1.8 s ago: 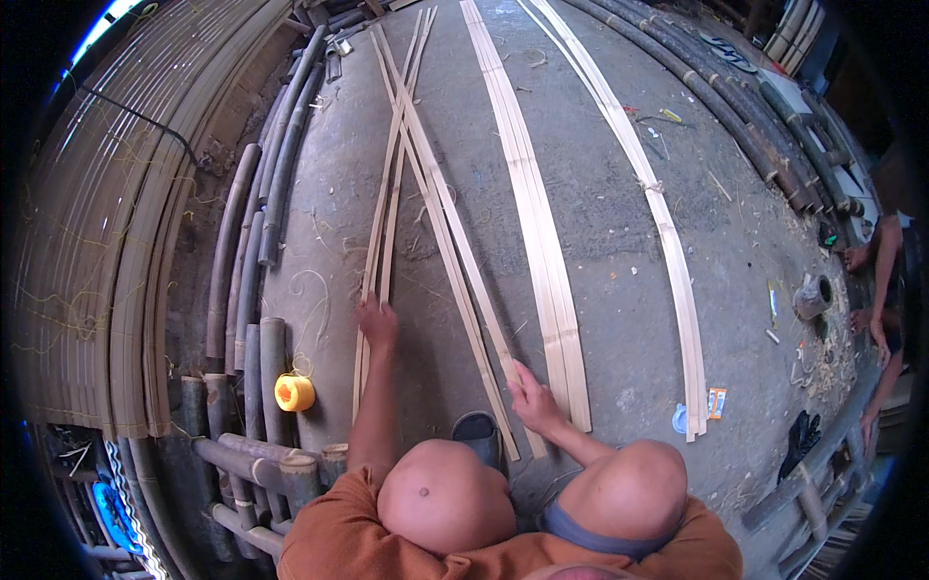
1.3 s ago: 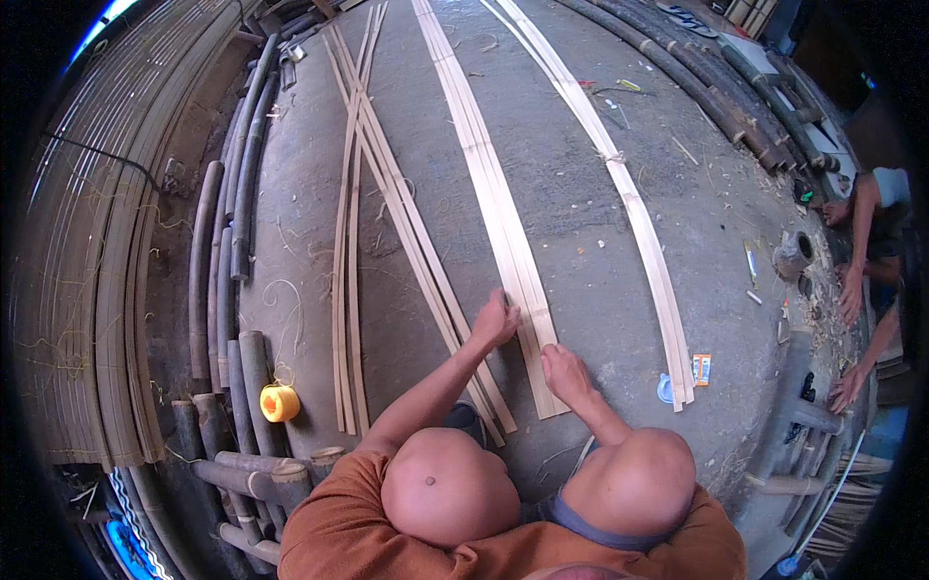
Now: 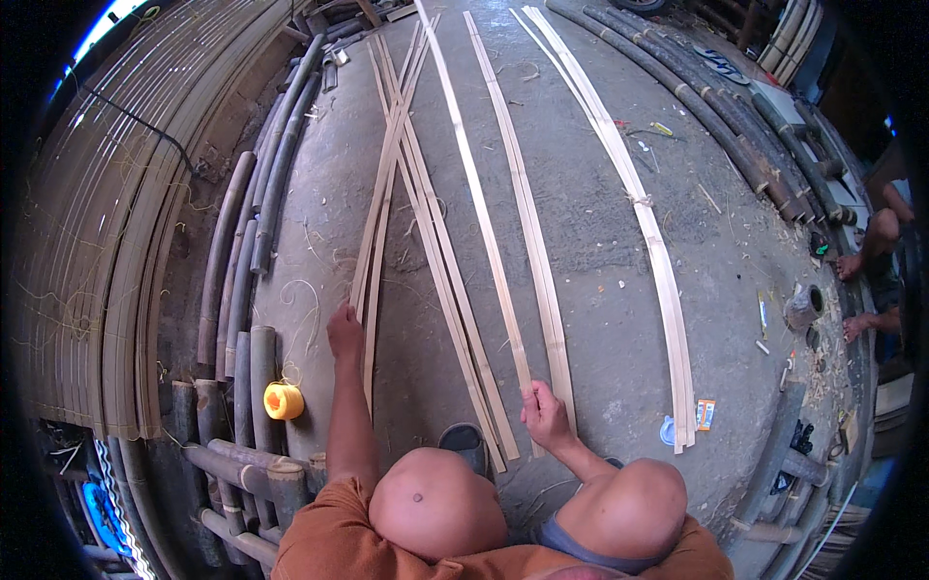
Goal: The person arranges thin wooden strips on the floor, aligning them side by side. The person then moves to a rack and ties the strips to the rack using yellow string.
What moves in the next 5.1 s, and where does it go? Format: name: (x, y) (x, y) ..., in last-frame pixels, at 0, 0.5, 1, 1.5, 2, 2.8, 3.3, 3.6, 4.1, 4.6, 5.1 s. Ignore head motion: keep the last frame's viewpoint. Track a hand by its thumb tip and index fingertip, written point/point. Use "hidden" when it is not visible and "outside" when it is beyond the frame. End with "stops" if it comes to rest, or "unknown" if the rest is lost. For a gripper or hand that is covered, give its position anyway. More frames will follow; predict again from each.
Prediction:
bunch of thin wooden strips: (377, 217) (377, 217) (377, 217) (377, 217) (377, 217) (376, 244) (372, 241) (385, 233) (409, 229) stops
bunch of thin wooden strips: (433, 239) (433, 239) (433, 239) (433, 239) (433, 239) (439, 250) (444, 239) (490, 226) (519, 240) (501, 253) (537, 242)
thin wooden strip: (485, 217) (441, 234) (446, 243) hidden hidden hidden hidden hidden hidden hidden hidden
thin wooden strip: (525, 217) (525, 217) (532, 234) (441, 201) (357, 238) (370, 245) (362, 243) (379, 236) (422, 231) stops
thin wooden strip: (534, 217) (534, 217) (547, 236) (528, 215) (422, 220) (433, 253) hidden hidden hidden hidden hidden
left hand: (351, 306)/(351, 311) (369, 305)/(361, 298) (533, 339)/(525, 334) (423, 273)/(431, 284) (343, 337)/(343, 341) (379, 349)/(356, 343) (381, 339)/(360, 339) (395, 334)/(373, 330) (392, 353)/(376, 357) (393, 328)/(402, 347) (387, 315)/(397, 337)
right hand: (526, 394)/(525, 393) (505, 398)/(509, 393) (549, 392)/(561, 387) (541, 387)/(546, 383) (501, 388)/(505, 392) (480, 413)/(498, 380) (495, 395)/(516, 359) (562, 382)/(578, 345) (607, 405)/(623, 364) (574, 417)/(579, 405) (646, 394)/(647, 410)

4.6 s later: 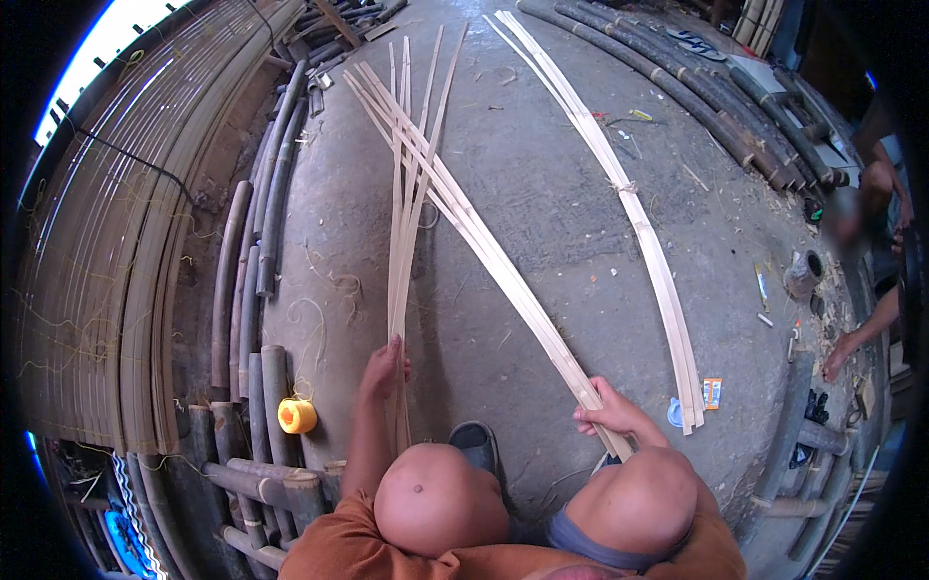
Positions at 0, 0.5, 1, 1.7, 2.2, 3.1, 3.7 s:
bunch of thin wooden strips: (402, 239) (403, 240) (399, 193) (512, 193) (511, 199) (515, 220) outside
bunch of thin wooden strips: (489, 254) (523, 240) (588, 184) (609, 198) (601, 205) (599, 215) outside
thin wooden strip: (405, 239) (406, 240) (403, 192) (521, 190) (525, 197) (530, 214) (486, 6)
left hand: (395, 336)/(406, 354) (388, 323)/(400, 345) (388, 252)/(402, 280) (500, 262)/(508, 286) (510, 267)/(513, 281) (520, 301)/(507, 288) (490, 10)/(539, 27)
right hand: (576, 406)/(581, 394) (646, 377)/(649, 393) (686, 344)/(684, 365) (699, 336)/(693, 354) (681, 325)/(678, 339) (669, 331)/(677, 322) (704, 352)/(693, 339)

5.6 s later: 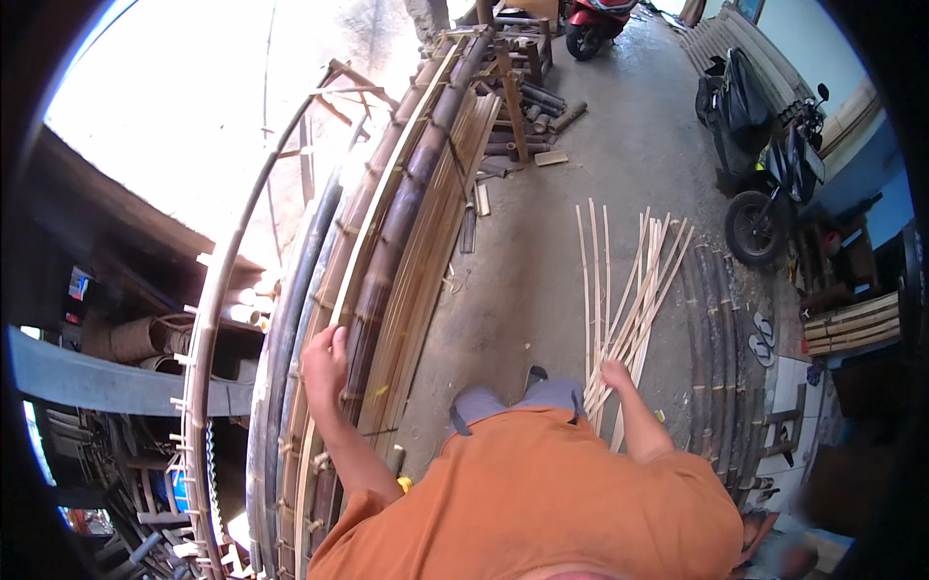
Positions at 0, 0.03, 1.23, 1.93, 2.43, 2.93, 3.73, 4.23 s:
thin wooden strip: (343, 302) (345, 289) (420, 91) (424, 88) (424, 91) (425, 85) stops
left hand: (330, 339)/(326, 335) (348, 313)/(344, 309) (430, 82)/(429, 86) (441, 72)/(438, 76) (442, 70)/(441, 76) (441, 65)/(441, 72) (409, 81)/(407, 89) (454, 50)/(449, 54)
right hand: (591, 370)/(592, 379) (591, 348)/(593, 356) (527, 129)/(526, 135) (467, 67)/(461, 71) (407, 54)/(416, 62) (408, 53)/(415, 61) (488, 84)/(497, 88) (491, 48)/(486, 52)

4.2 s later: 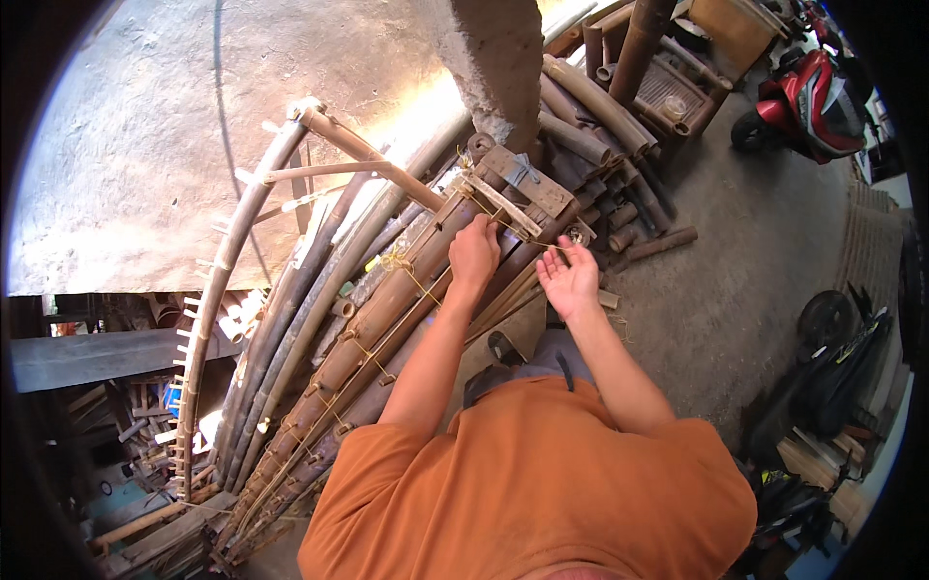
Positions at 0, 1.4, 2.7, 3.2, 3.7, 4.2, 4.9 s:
yellow string: (520, 235) (492, 211) stops
yellow string: (331, 407) (331, 407) (331, 407) (331, 407) (332, 432) (313, 412) (348, 415)
left hand: (497, 224)/(489, 224) (401, 200)/(394, 196) (312, 288)/(326, 284) (279, 315)/(289, 316) (344, 398)/(338, 392) (347, 396)/(339, 395) (340, 399)/(344, 396)
right hand: (578, 240)/(565, 239) (522, 300)/(525, 289) (382, 440)/(404, 438) (408, 424)/(406, 413) (261, 475)/(274, 477) (287, 429)/(293, 435) (367, 465)/(385, 464)

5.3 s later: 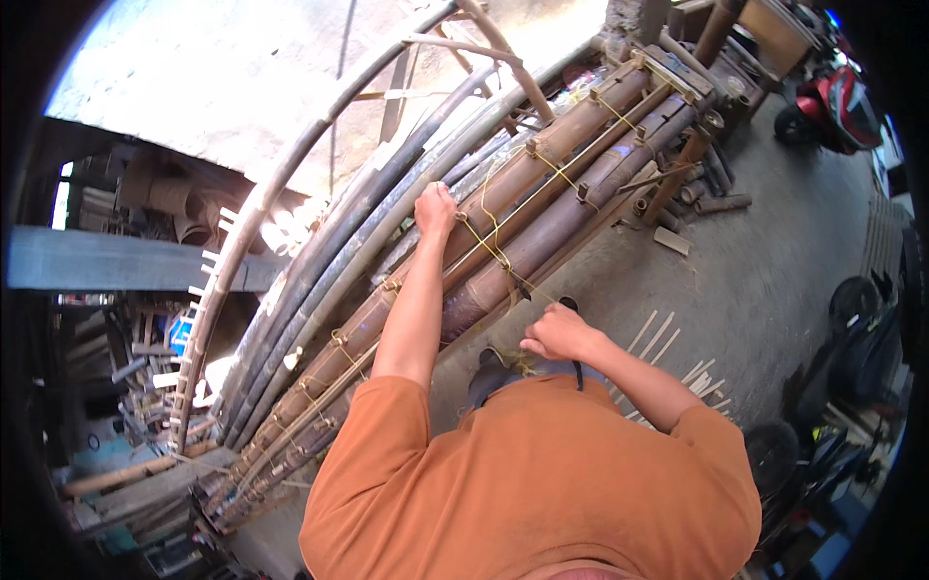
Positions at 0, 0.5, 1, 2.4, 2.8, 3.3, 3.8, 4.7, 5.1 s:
yellow string: (486, 244) (501, 286) (500, 282) (484, 241) stops
yellow string: hidden hidden hidden (421, 314) (418, 300) (351, 360) stops
yellow string: hidden hidden hidden (356, 354) (353, 350) (350, 345) (369, 362) (304, 394) (322, 374)
left hand: (444, 182)/(440, 190) (506, 226)/(490, 226) (443, 153)/(445, 159) (416, 302)/(418, 301) (383, 241)/(387, 241) (374, 348)/(372, 340) (356, 348)/(362, 346) (329, 391)/(321, 386) (325, 385)/(330, 381)
right hand: (520, 348)/(541, 344) (432, 425)/(455, 418) (552, 424)/(546, 435) (435, 377)/(455, 377) (432, 376)/(438, 364) (291, 378)/(311, 383) (382, 417)/(400, 417) (278, 412)/(280, 419) (311, 357)/(318, 349)

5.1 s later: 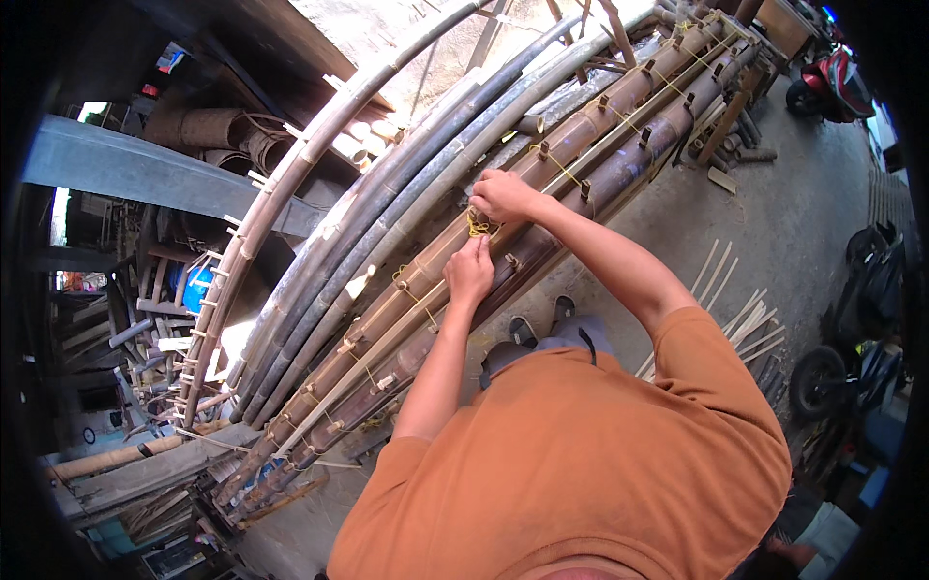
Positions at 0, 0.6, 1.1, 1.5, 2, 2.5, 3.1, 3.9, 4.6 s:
yellow string: (479, 228) (500, 231) (490, 240) stops
yellow string: (421, 304) (421, 304) (421, 304) (422, 335) (395, 351) (390, 341) (402, 310) (423, 309) (439, 288)
left hand: (486, 239)/(485, 241) (432, 150)/(442, 152) (403, 205)/(398, 204) (431, 302)/(422, 295) (428, 304)/(422, 292) (427, 302)/(423, 295) (422, 299)/(420, 288) (396, 246)/(400, 249) (370, 350)/(373, 340)
right hand: (471, 201)/(474, 198) (564, 337)/(574, 337) (540, 323)/(537, 303) (463, 317)/(451, 323) (436, 344)/(437, 348) (418, 335)/(419, 325) (370, 281)/(398, 266) (474, 361)/(471, 349) (314, 340)/(340, 317)

